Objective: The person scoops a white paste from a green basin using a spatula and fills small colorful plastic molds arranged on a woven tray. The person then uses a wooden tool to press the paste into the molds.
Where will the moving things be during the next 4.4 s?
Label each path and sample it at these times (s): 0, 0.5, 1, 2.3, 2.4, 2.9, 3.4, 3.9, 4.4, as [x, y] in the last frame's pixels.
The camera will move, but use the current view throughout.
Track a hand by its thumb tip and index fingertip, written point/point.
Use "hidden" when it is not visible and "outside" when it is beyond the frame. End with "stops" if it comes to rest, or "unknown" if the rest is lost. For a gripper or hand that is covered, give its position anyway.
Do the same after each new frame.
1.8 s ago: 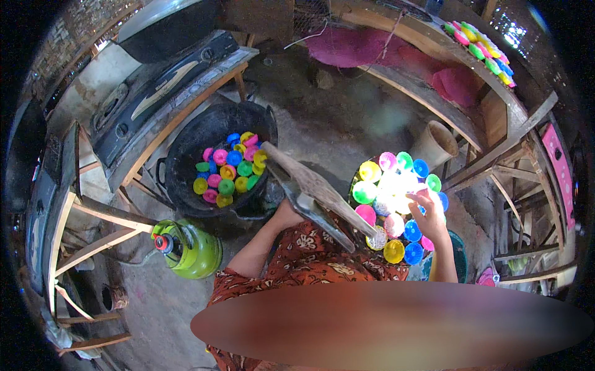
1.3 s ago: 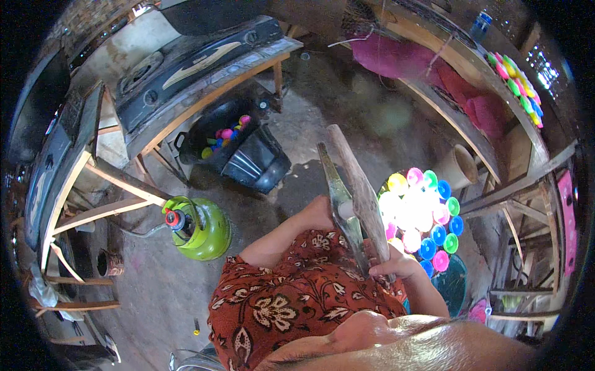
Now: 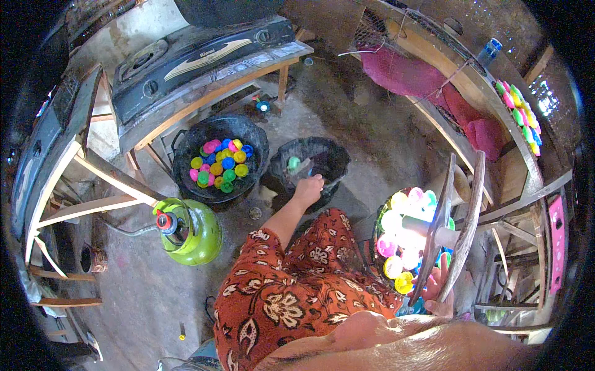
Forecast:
wooden press handle with plunger: [466, 236] [475, 243] [483, 246] [467, 262] [466, 264] [467, 262] [474, 261] [479, 239] [473, 237]
wooden press handle with metal barrel: [435, 232] [444, 238] [452, 240] [438, 253] [439, 256] [440, 256] [445, 252] [448, 242] [441, 245]
black wok holding colorful molds: [220, 160] [220, 160] [221, 157] [269, 139] [279, 140] [331, 159] [320, 157] [324, 157] [277, 156]
left hand: [319, 189]/[317, 187] [279, 223]/[273, 218] [222, 189]/[224, 192] [229, 195]/[228, 195] [238, 195]/[237, 194] [268, 186]/[266, 184] [261, 182]/[271, 183] [267, 183]/[275, 182] [235, 197]/[240, 196]
right hand: [425, 306]/[443, 255] [430, 309]/[449, 261] [432, 311]/[455, 265] [424, 322]/[443, 276] [422, 324]/[443, 279] [423, 323]/[436, 282] [427, 321]/[446, 278] [415, 309]/[431, 266] [403, 311]/[419, 270]

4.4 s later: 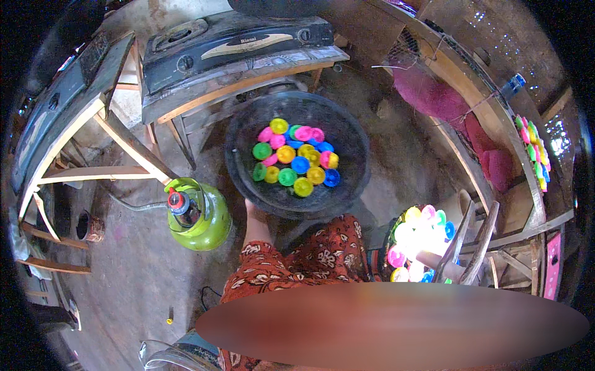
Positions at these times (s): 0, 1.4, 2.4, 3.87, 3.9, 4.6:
wooden press handle with plunger: [477, 258] [477, 262] [434, 244] [421, 245] [421, 243] [477, 267]
wooden press handle with metal barrel: [446, 262] [440, 260] [416, 243] [409, 250] [409, 249] [460, 262]
black wok holding colorful molds: [297, 155] [259, 154] stops
left hand: [248, 189]/[253, 188] [461, 197]/[507, 160] [414, 148]/[434, 164] [412, 146]/[428, 169] [413, 144]/[430, 167] [379, 233]/[379, 229]
right hand: [404, 321]/[422, 285] [462, 327]/[417, 296] [435, 287]/[417, 286] [422, 289]/[411, 295] [422, 288]/[410, 293] [455, 317]/[440, 299]

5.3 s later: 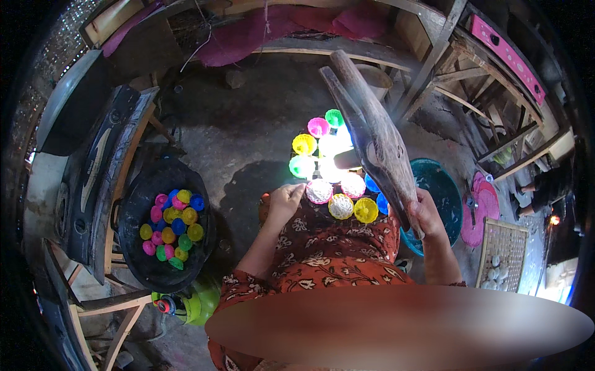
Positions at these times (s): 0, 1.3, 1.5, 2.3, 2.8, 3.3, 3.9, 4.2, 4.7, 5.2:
wooden press handle with plunger: [383, 139] [333, 129] [329, 136] [317, 136] [316, 137] [301, 139] [330, 97] [376, 79] [446, 173] [268, 136]
wooden press handle with metal barrel: [365, 153] [320, 145] [321, 152] [315, 154] [314, 156] [297, 152] [319, 110] [374, 158] [299, 145] [186, 177]
left hand: [299, 185]/[298, 183] [237, 80]/[269, 60] [239, 96]/[266, 77] [235, 100]/[261, 88] [232, 98]/[257, 91] [224, 89]/[253, 75] [328, 120]/[320, 112] [371, 136]/[372, 124] [306, 161]/[305, 142] [194, 166]/[191, 154]
right hand: [413, 206]/[392, 197] [374, 146]/[361, 168] [367, 146]/[364, 169] [360, 152]/[361, 163] [355, 152]/[361, 160] [343, 164]/[343, 173] [360, 148]/[356, 139] [371, 109]/[384, 70] [478, 125]/[488, 105] [324, 166]/[319, 151]

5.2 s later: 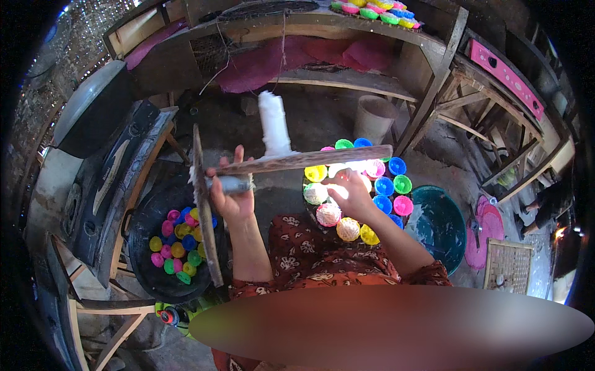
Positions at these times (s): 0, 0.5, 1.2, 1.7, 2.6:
wooden press handle with plunger: [284, 161] [265, 169] [249, 179] [246, 156] [265, 182]
wooden press handle with metal barrel: [206, 193] [197, 204] [191, 202] [194, 172] [203, 187]
left hand: [215, 183]/[212, 172] [199, 196]/[198, 187] [195, 194]/[189, 186] [201, 171]/[197, 160] [209, 183]/[207, 164]
right hand: [332, 192]/[328, 178] [334, 206]/[323, 200] [422, 189]/[424, 184] [412, 257]/[414, 251] [405, 258]/[399, 246]

